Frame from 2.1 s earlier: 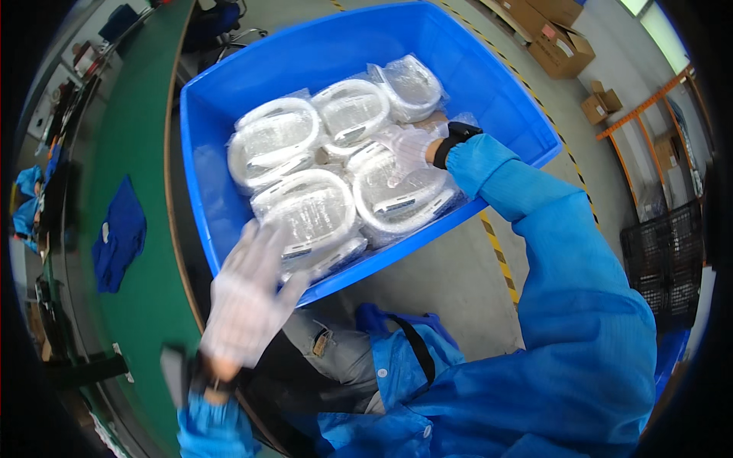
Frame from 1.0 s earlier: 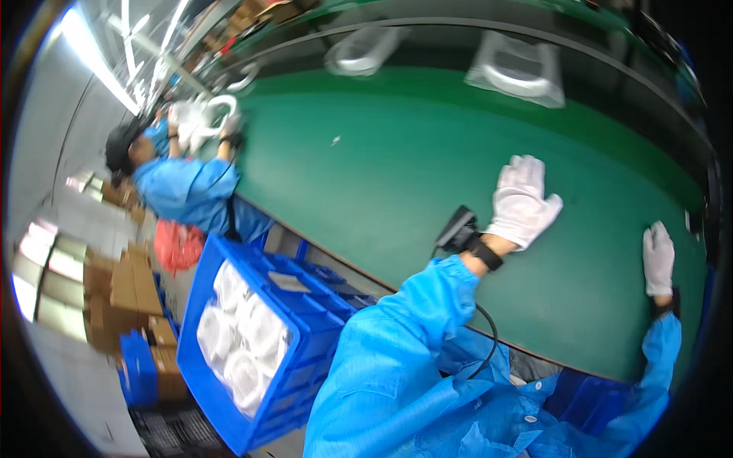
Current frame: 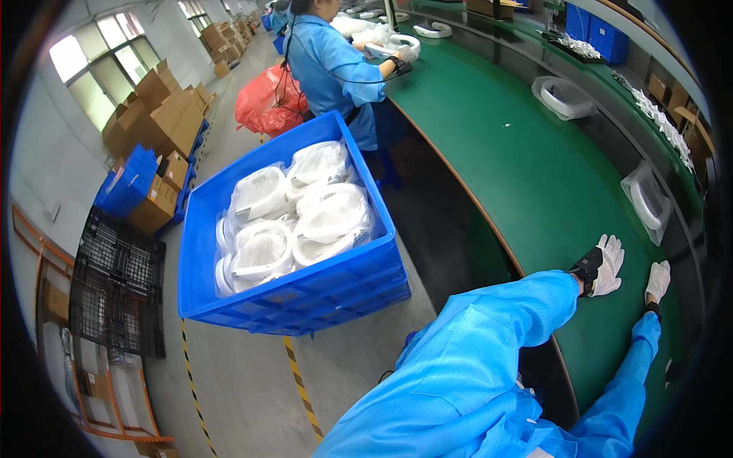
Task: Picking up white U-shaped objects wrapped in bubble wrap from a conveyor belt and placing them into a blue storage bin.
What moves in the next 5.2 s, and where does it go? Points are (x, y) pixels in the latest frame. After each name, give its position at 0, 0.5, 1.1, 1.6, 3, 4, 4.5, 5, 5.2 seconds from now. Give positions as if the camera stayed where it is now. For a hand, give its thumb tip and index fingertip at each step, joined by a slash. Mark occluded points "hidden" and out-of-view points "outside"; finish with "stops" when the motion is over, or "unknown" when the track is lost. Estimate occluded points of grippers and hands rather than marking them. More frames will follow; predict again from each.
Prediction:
white U-shaped part in bubble wrap: (647, 200) (647, 200) (663, 224) (657, 206) (638, 294) (645, 313) (652, 406) hidden hidden
white U-shaped part in bubble wrap: (564, 97) (564, 97) (564, 97) (556, 87) (615, 286) (625, 307) (633, 394) hidden hidden
left hand: (618, 287)/(621, 254) (615, 305)/(626, 275) (619, 245)/(620, 232) (564, 107)/(555, 109) (613, 235)/(617, 232) (628, 267)/(626, 263) (654, 331)/(656, 315) unknown
right hand: (660, 269)/(662, 271) (663, 249)/(663, 269) (666, 247)/(664, 261) (657, 260)/(658, 264) (645, 315)/(647, 316) (649, 301)/(642, 316) unknown

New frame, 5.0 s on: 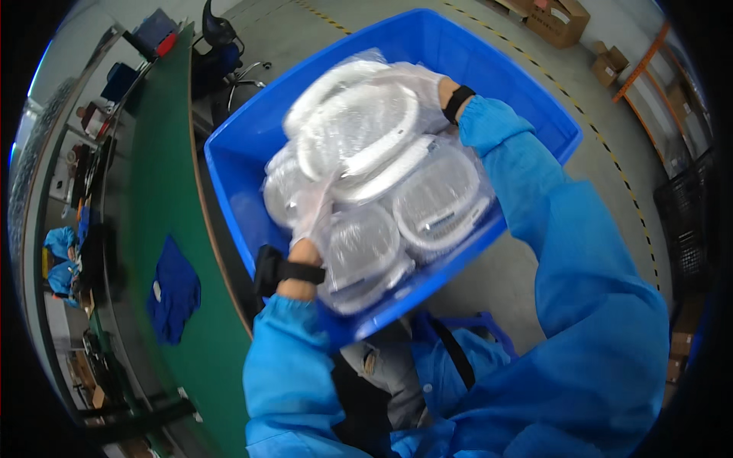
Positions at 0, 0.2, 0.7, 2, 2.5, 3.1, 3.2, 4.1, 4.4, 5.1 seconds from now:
white U-shaped part in bubble wrap: (353, 120) (392, 104) (383, 120) stops
white U-shaped part in bubble wrap: (372, 155) (404, 127) (398, 136) stops
left hand: (340, 174)/(324, 166) (373, 144)/(362, 138) (411, 165)/(376, 149) outside outside (252, 423)/(254, 421) (247, 412)/(247, 410) (258, 423)/(259, 422) (261, 429)/(261, 426) (250, 424)/(253, 423)
right hand: (389, 95)/(370, 86) (429, 86)/(404, 78) (397, 99)/(408, 92) outside/(271, 457) outside (247, 443)/(236, 437) (244, 442)/(232, 436) (255, 449)/outside outside (251, 444)/(241, 449)

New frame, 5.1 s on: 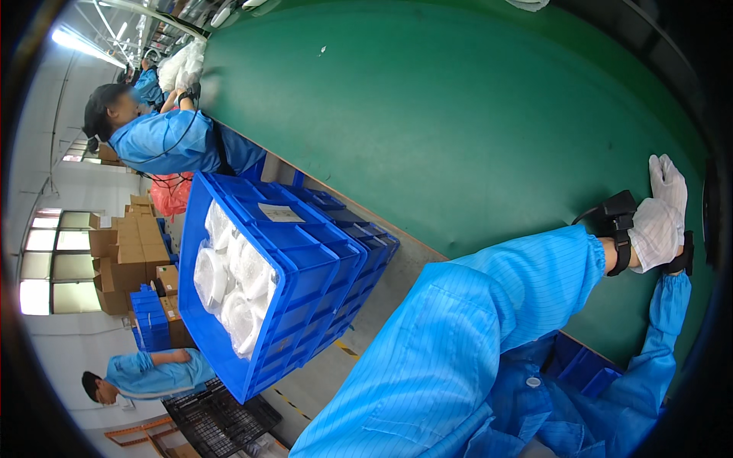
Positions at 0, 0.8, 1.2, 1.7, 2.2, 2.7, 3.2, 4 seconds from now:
white U-shaped part in bubble wrap: (527, 5) (527, 5) outside (597, 22) (637, 55) hidden hidden outside
left hand: (669, 244)/(665, 238) (652, 224)/(652, 223) (574, 31)/(579, 35) outside (629, 57)/(625, 54) (630, 418)/(649, 397) outside (566, 447)/(571, 450)
right hand: (662, 198)/(660, 158) (639, 155)/(641, 167) (620, 157)/(619, 164) (609, 97)/(610, 108) (641, 224)/(648, 215) (620, 427)/(622, 430) outside outside

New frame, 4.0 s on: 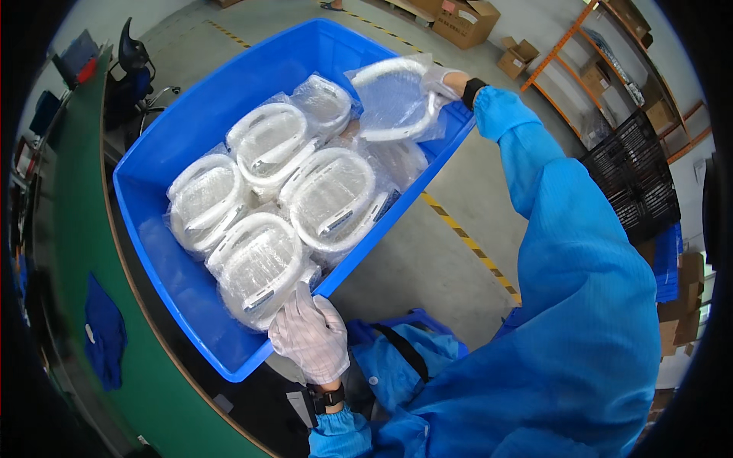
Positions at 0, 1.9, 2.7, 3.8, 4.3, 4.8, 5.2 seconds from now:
white U-shaped part in bubble wrap: (397, 101) (386, 158) (394, 148) hidden hidden hidden (386, 145)
left hand: (315, 304)/(301, 289) (334, 306)/(311, 290) (327, 302)/(306, 287) outside unknown
right hand: (431, 97)/(429, 93) (414, 129)/(417, 125) (382, 122)/(387, 118) outside outside outside outside

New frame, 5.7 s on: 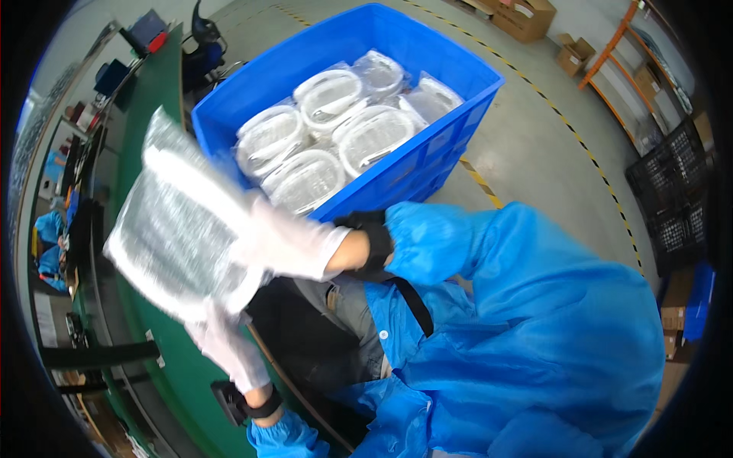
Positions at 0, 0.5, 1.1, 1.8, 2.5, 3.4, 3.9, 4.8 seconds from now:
white U-shaped part in bubble wrap: (186, 223) (329, 74) (377, 56) (376, 69) (382, 70) (360, 72) stops
left hand: (212, 311)/(208, 309) (342, 143)/(328, 142) (377, 193)/(359, 174) (380, 194)/(366, 173) (378, 186)/(375, 176) (384, 180)/(378, 169) (358, 313)/(357, 315) (271, 457)/(270, 456)
right hand: (240, 261)/(255, 257) (381, 102)/(383, 99) (407, 58)/(406, 58) (391, 67)/(396, 70) (398, 73)/(402, 85) (381, 78)/(385, 74) (214, 378)/(214, 371) outside

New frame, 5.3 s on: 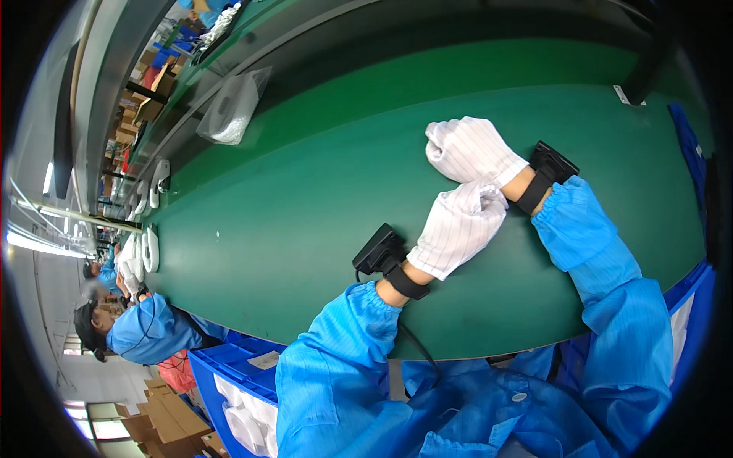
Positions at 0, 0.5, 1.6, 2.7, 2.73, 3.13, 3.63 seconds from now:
left hand: (496, 208)/(494, 200) (496, 208)/(496, 199) (450, 179)/(447, 183) (460, 197)/(456, 202) (466, 202)/(465, 206) (473, 199)/(455, 204) (442, 192)/(441, 206)
right hand: (440, 143)/(448, 147) (437, 144)/(447, 147) (424, 149)/(431, 145) (419, 143)/(424, 144) (416, 143)/(420, 144) (411, 143)/(415, 148) (417, 178)/(423, 175)

